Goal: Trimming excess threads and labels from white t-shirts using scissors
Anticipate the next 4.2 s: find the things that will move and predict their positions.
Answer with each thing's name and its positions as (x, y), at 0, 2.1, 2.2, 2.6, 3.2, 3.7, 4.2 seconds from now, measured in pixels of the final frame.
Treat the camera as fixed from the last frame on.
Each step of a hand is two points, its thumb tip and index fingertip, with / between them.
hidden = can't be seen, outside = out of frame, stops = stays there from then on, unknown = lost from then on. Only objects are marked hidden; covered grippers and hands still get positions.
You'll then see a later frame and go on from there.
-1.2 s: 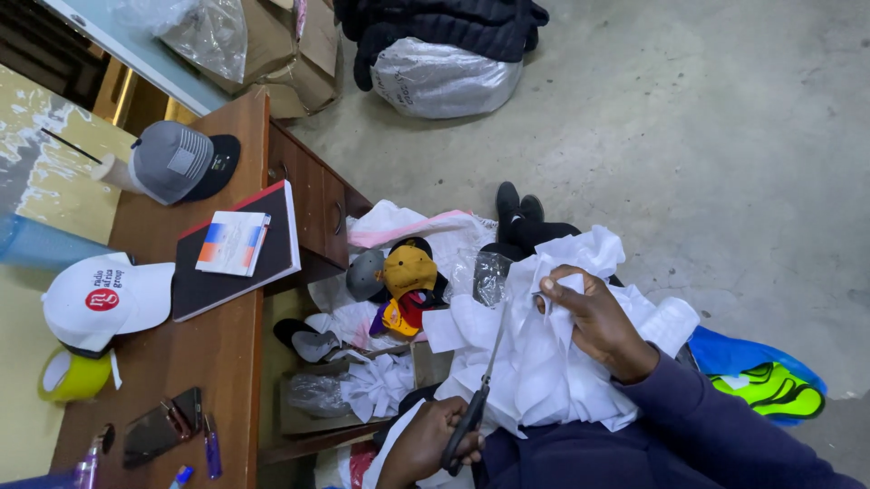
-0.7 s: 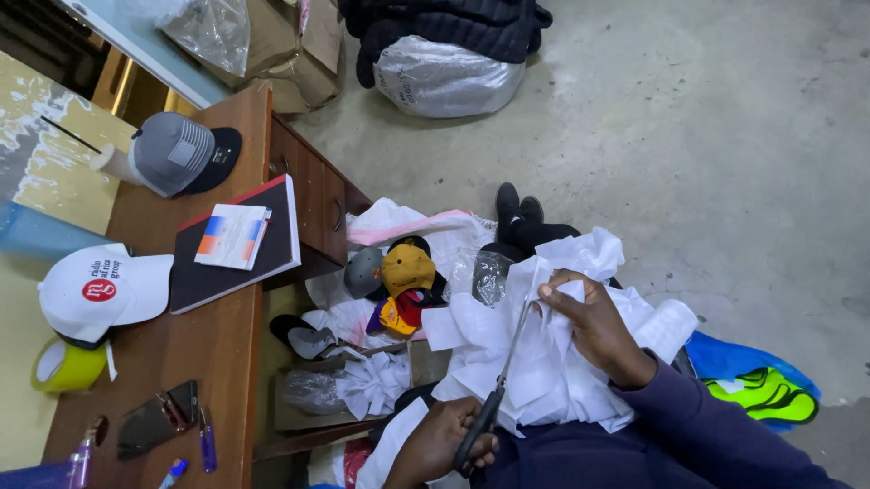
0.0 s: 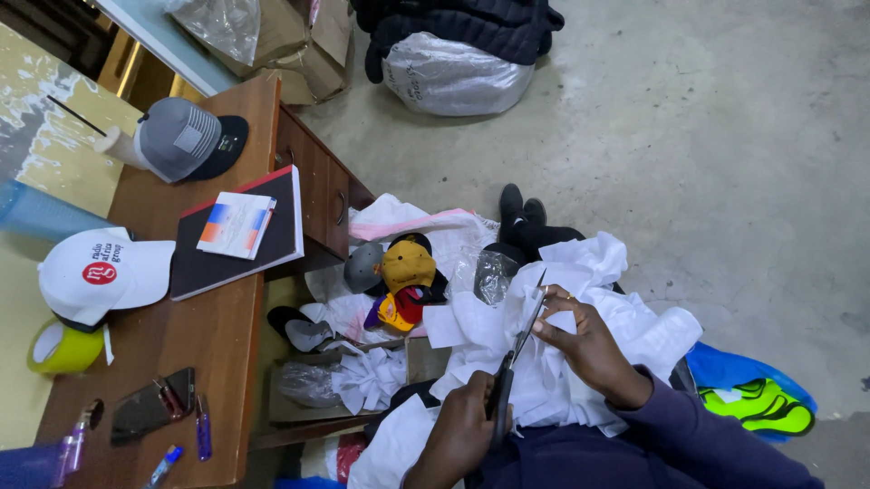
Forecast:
large scissors with dark handles: (511, 359) (210, 367) stops
white t-shirt with green and black logo: (557, 340) (528, 349) (529, 347) (571, 331) stops
white backing scraps: hidden (647, 328) (649, 319) (532, 348) (512, 347) (485, 351) hidden
right hand: (531, 330)/(542, 334) (638, 339)/(643, 329) (634, 329)/(641, 316) (567, 378)/(549, 350) (521, 378)/(524, 323) (533, 387)/(527, 366) (529, 386)/(525, 380)

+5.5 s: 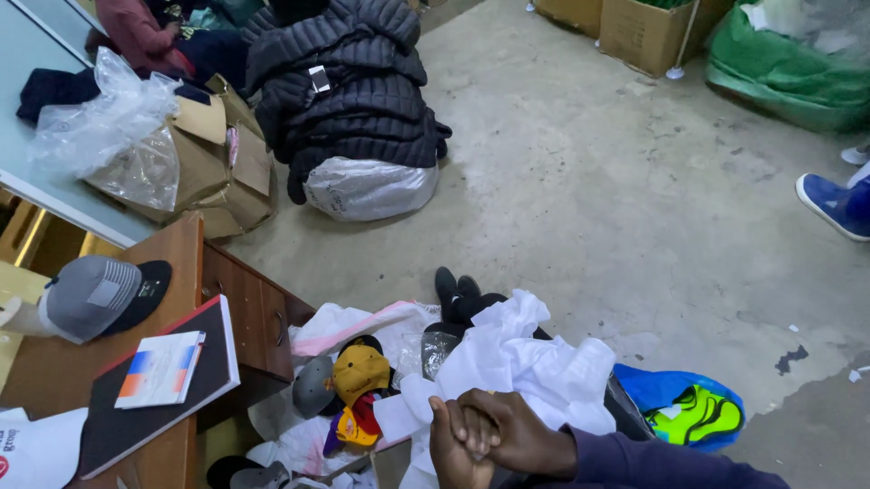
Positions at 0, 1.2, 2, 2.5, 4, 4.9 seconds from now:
white t-shirt with green and black logo: (517, 374) (517, 374) (534, 405) (519, 410) (524, 409) (552, 401)
left hand: (431, 411)/(460, 442) outside (477, 405)/(479, 405) (437, 420)/(442, 416) (440, 392)/(439, 377) (505, 440)/(497, 390)
right hand: (467, 448)/(458, 424) (483, 452)/(471, 422) (531, 382)/(525, 380) (525, 387)/(508, 380) (555, 379)/(548, 380) (550, 316)/(542, 297)

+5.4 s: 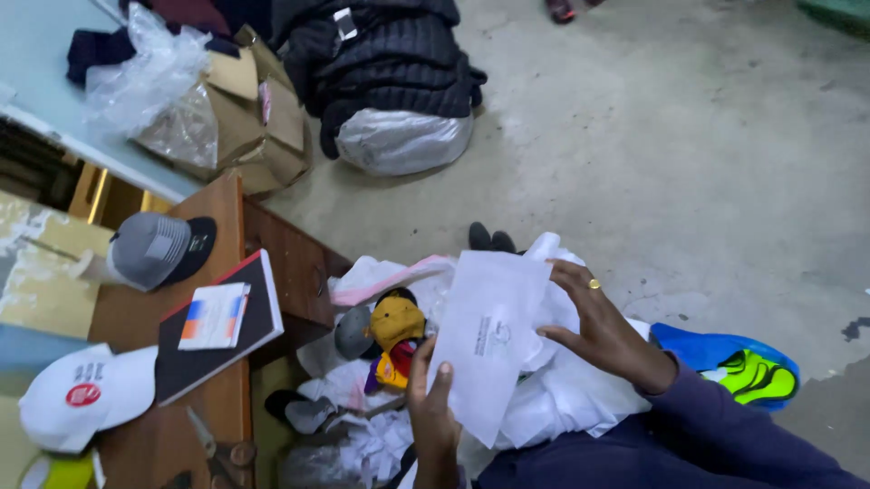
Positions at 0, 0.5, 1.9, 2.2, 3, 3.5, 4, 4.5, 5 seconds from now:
white t-shirt with green and black logo: (537, 353) (530, 347) (524, 343) (526, 345) (518, 345) (530, 343) stops
purple thread snips: outside outside outside outside outside (329, 412) (508, 352) (502, 347) (503, 345)
left hand: (447, 369)/(440, 339) (430, 353)/(458, 333) (544, 409)/(552, 392) (466, 390)/(476, 376) outside (358, 425)/(344, 399) (520, 380)/(515, 345) (510, 380)/(503, 342) (510, 381)/(504, 343)
right hand: (544, 334)/(543, 282) (550, 305)/(560, 308) (541, 325)/(530, 330) (538, 324)/(536, 327) (540, 341)/(540, 328) (537, 323)/(528, 312) (549, 331)/(541, 325) stops

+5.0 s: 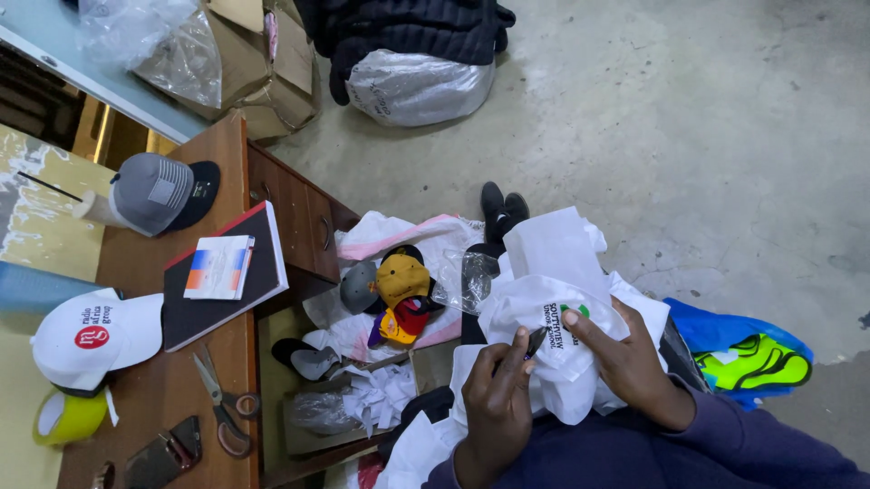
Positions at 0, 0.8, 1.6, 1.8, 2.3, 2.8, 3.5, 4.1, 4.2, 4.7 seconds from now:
purple thread snips: (534, 344) (536, 346) (536, 349) (537, 355) (537, 355) (536, 354) (537, 354) (532, 349) (533, 349) (548, 363)
left hand: (527, 367)/(526, 328) (530, 366)/(531, 328) (529, 368)/(533, 331) (530, 370)/(532, 330) (531, 369)/(531, 331) (530, 370)/(531, 330) (532, 371)/(534, 330) (530, 364)/(531, 332) (530, 365)/(531, 331) (550, 383)/(544, 344)

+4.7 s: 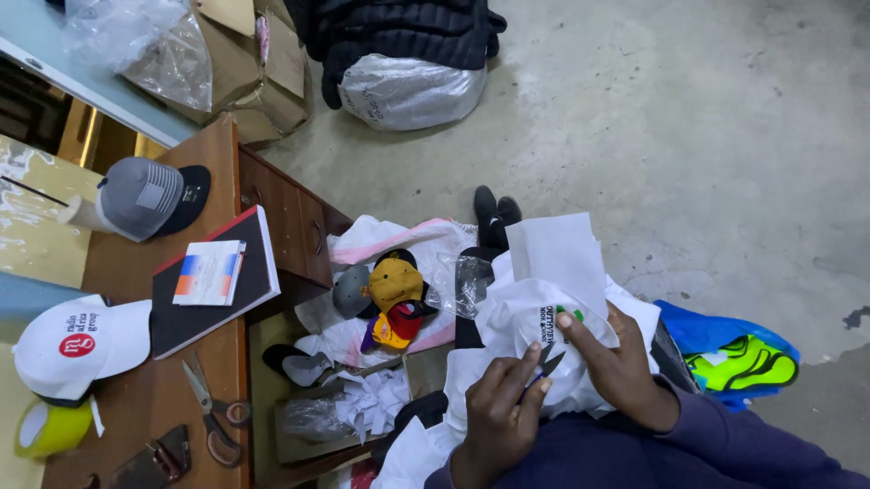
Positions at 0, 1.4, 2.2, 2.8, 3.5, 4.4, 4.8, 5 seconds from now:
white t-shirt with green and black logo: (551, 323) (553, 319) (555, 319) (551, 332) (550, 341) stops
purple thread snips: (544, 367) (533, 347) (533, 349) (581, 463) (516, 356) (504, 354) (509, 363) (510, 360)
left hand: (545, 385)/(539, 347) (536, 366)/(526, 335) (538, 368)/(528, 335) (541, 478)/(580, 476) (525, 365)/(510, 326) stops
right hand: (565, 323)/(560, 326) (577, 320)/(562, 305) (582, 324)/(568, 310) (587, 342)/(566, 322) (588, 349)/(567, 325) (580, 362)/(565, 336) (585, 358)/(570, 330) (584, 359)/(570, 331)

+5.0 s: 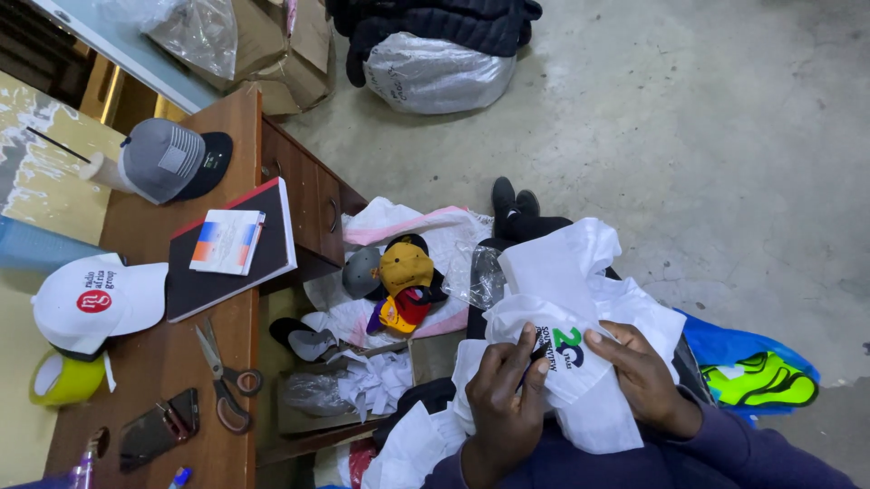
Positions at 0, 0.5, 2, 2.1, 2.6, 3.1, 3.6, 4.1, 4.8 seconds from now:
purple thread snips: (530, 361) (529, 363) (527, 360) (528, 357) (550, 376) (553, 374) (549, 372) (555, 374) (560, 364)
left hand: (543, 364)/(531, 327) (542, 363)/(531, 326) (541, 357)/(526, 329) (540, 355)/(526, 327) (561, 376)/(547, 340) (565, 379)/(559, 344) stops
right hand: (597, 366)/(585, 337) (595, 367)/(584, 337) (593, 356)/(580, 336) (591, 353)/(580, 335) (585, 337)/(563, 340) (582, 341)/(560, 328) (577, 345)/(556, 333) (582, 341)/(558, 327) (579, 337)/(557, 330)

